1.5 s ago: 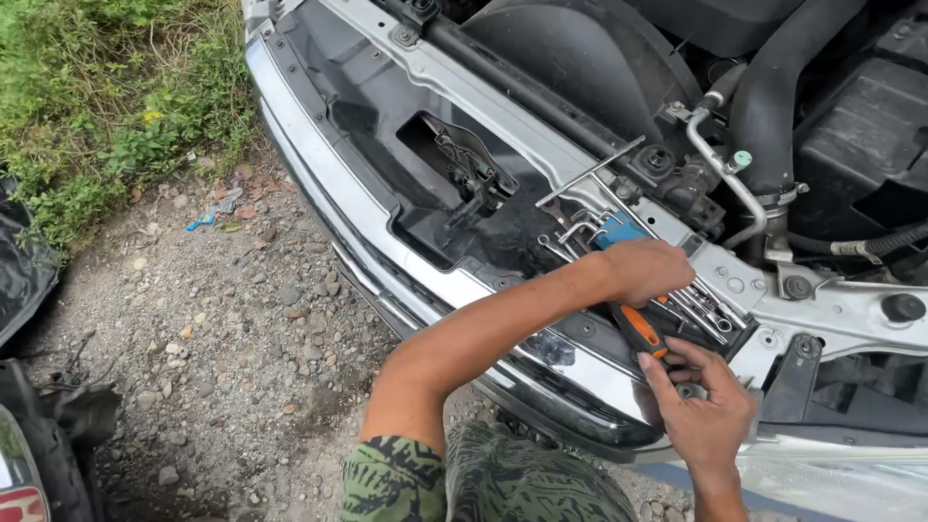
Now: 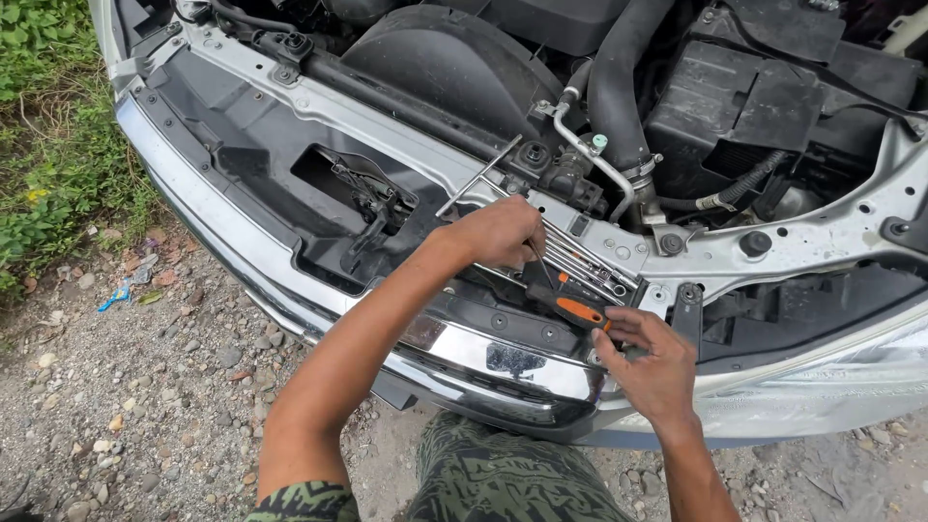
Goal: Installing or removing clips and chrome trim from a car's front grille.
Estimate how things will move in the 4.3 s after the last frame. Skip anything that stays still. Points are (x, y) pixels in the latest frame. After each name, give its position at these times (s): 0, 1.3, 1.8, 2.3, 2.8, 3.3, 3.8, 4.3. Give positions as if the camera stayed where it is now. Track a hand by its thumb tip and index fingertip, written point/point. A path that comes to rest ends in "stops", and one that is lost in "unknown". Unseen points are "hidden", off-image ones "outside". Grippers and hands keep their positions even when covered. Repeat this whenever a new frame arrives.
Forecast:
silver L-shaped hex key: (547, 273) (280, 274) (227, 159) (250, 145) (274, 184) (269, 192) (292, 203) (331, 204)
orange and black screwdriver: (576, 307) hidden hidden hidden (207, 113) stops
left hand: (520, 259)/(529, 256) (279, 284)/(292, 275) (245, 169)/(260, 165) (264, 184)/(274, 184) (271, 170)/(285, 168) (271, 180)/(279, 178) (280, 183)/(288, 183) (301, 214)/(301, 194)
right hand: (598, 334)/(611, 310) (267, 270)/(274, 247) (187, 131)/(200, 126) (216, 151)/(225, 136) (263, 191)/(281, 193) (258, 186)/(275, 193) (294, 222)/(304, 218) (350, 196)/(377, 204)

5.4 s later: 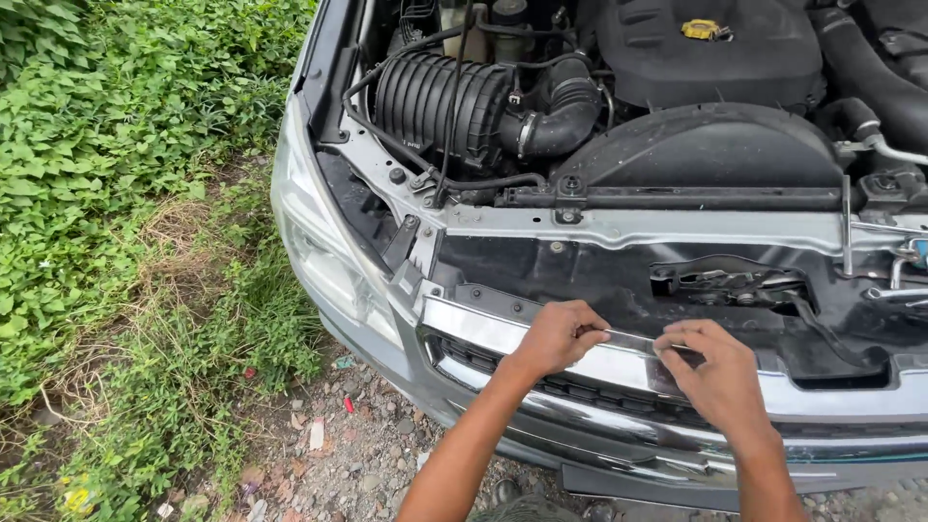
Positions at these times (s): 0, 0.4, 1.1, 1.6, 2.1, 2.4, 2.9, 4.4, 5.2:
silver L-shaped hex key: (634, 338) (591, 264) (540, 349) (587, 350) (590, 330) (587, 326) (599, 319) (591, 292) (592, 291)
left hand: (609, 338)/(608, 330) (587, 322)/(578, 314) (563, 318)/(581, 290) (574, 318)/(580, 304) (571, 319)/(580, 309) (570, 317)/(578, 309) (581, 325)/(587, 313) (586, 307)/(597, 296) (580, 316)/(595, 308)
right hand: (663, 343)/(664, 332) (580, 296)/(590, 286) (575, 334)/(557, 324) (565, 366)/(587, 325) (595, 341)/(592, 327) (595, 344)/(592, 327) (621, 322)/(623, 311) (590, 296)/(590, 278) (580, 286)/(598, 271)

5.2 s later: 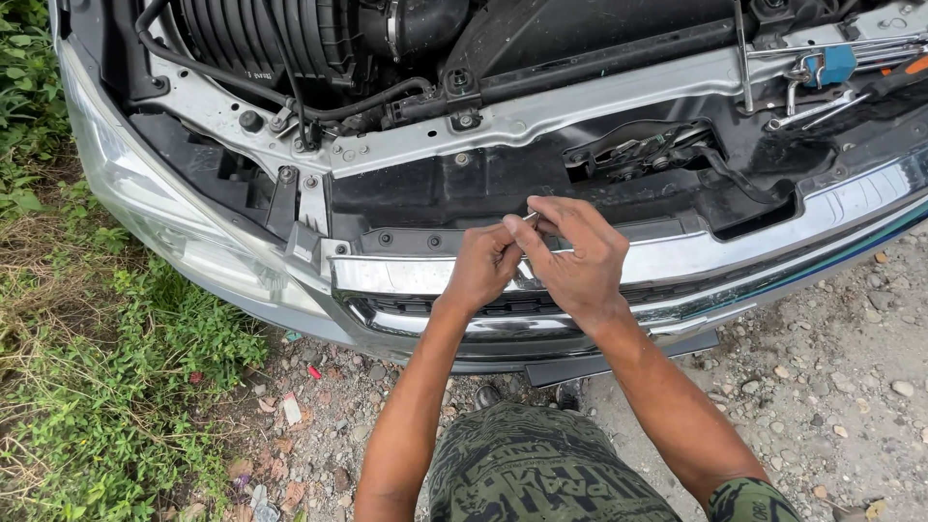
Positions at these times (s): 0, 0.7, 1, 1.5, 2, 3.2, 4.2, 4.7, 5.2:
right hand: (516, 220)/(532, 198) (518, 214)/(536, 187) (548, 217)/(530, 230) (524, 217)/(509, 198) (517, 207)/(513, 196) (542, 211)/(522, 230) (546, 198)/(527, 195) (512, 223)/(515, 204) (519, 222)/(517, 203)

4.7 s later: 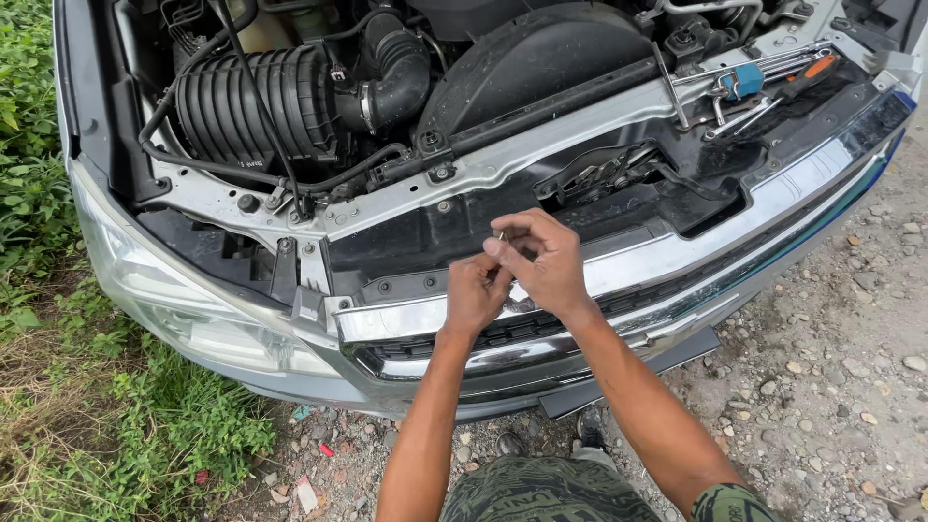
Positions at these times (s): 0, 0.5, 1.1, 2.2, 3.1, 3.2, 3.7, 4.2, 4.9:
silver L-shaped hex key: (502, 239) (504, 237) (518, 253) (527, 265) (559, 260) (551, 270) (511, 267) (508, 253) (495, 262)
small dark screw: hidden hidden hidden hidden (512, 281) (518, 274) (491, 269) (488, 262) (499, 270)
left hand: (515, 259)/(512, 262) (519, 261)/(510, 268) (528, 267)/(521, 257) (531, 276)/(530, 263) (512, 283)/(521, 271) (510, 284)/(514, 272) (494, 269)/(491, 267) (487, 267)/(483, 256) (487, 275)/(486, 255)
right hand: (493, 242)/(493, 227) (498, 239)/(494, 226) (525, 234)/(510, 262) (506, 263)/(499, 237) (536, 264)/(540, 258) (534, 277)/(538, 267) (501, 278)/(514, 264) (511, 283)/(502, 274) (517, 276)/(506, 273)

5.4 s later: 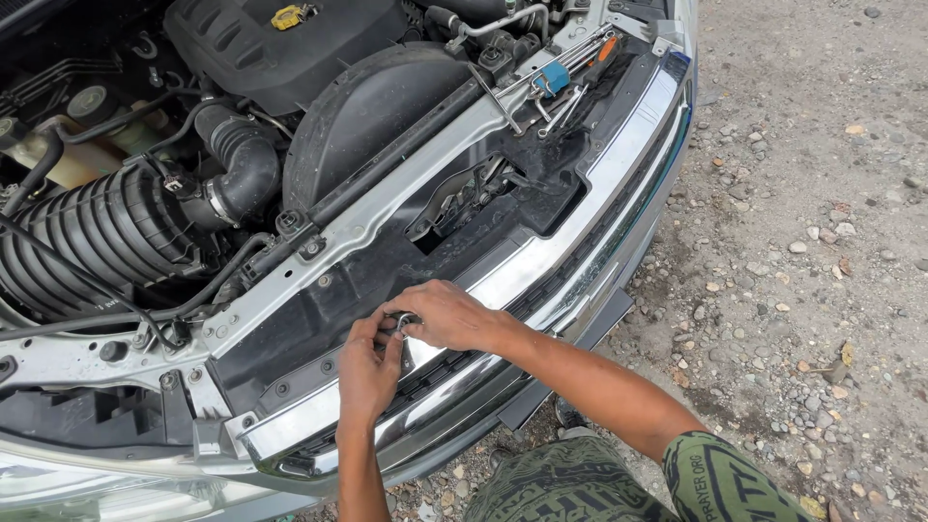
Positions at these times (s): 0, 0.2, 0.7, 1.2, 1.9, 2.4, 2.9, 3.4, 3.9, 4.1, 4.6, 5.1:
silver L-shaped hex key: (402, 320) (424, 311) (480, 258) (480, 265) (427, 158) (452, 167) (370, 171) (315, 362) (320, 369) (327, 363) (327, 377) (335, 387)
small dark screw: (405, 327) (409, 329) (393, 316) (385, 323) (331, 107) (284, 47) hidden hidden hidden hidden hidden hidden
left hand: (398, 333)/(390, 306) (406, 331)/(408, 314) (399, 316)/(399, 326) (383, 324)/(390, 314) (340, 112)/(334, 110) (296, 70)/(282, 46) (393, 245)/(382, 228) (336, 393)/(334, 377) (333, 393)/(335, 379) (332, 390)/(334, 376) (296, 394)/(299, 376) (321, 391)/(323, 378)
right hand: (405, 336)/(386, 310) (420, 326)/(414, 302) (472, 260)/(474, 254) (470, 270)/(473, 261) (436, 161)/(417, 158) (457, 173)/(445, 163) (381, 190)/(377, 196) (300, 366)/(281, 342) (293, 380)/(308, 361) (294, 377)/(312, 366) (341, 384)/(338, 369) (343, 396)/(343, 383)

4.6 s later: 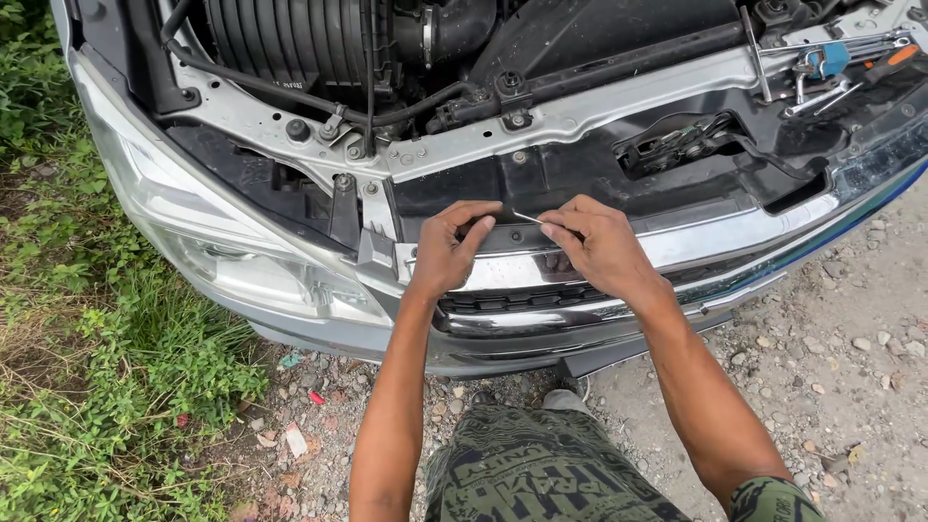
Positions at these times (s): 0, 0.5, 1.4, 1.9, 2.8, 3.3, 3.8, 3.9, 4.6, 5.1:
silver L-shaped hex key: (531, 219) (527, 232) (519, 239) (521, 231) (531, 187) (475, 216) (528, 292) (532, 260) (537, 227) (542, 210)
left hand: (494, 222)/(501, 208) (508, 231)/(514, 221) (511, 231)/(519, 218) (503, 226)/(515, 216) (512, 225)/(509, 215) (487, 227)/(476, 211) (506, 240)/(524, 220) (509, 234)/(523, 216) (511, 225)/(523, 211) (510, 229)/(515, 217)
right hand: (545, 230)/(541, 217) (539, 242)/(537, 232) (521, 253)/(519, 237) (529, 245)/(524, 225) (535, 183)/(540, 149) (489, 224)/(472, 215) (521, 265)/(515, 265) (520, 267)/(516, 256) (548, 240)/(541, 225) (573, 194)/(573, 189)

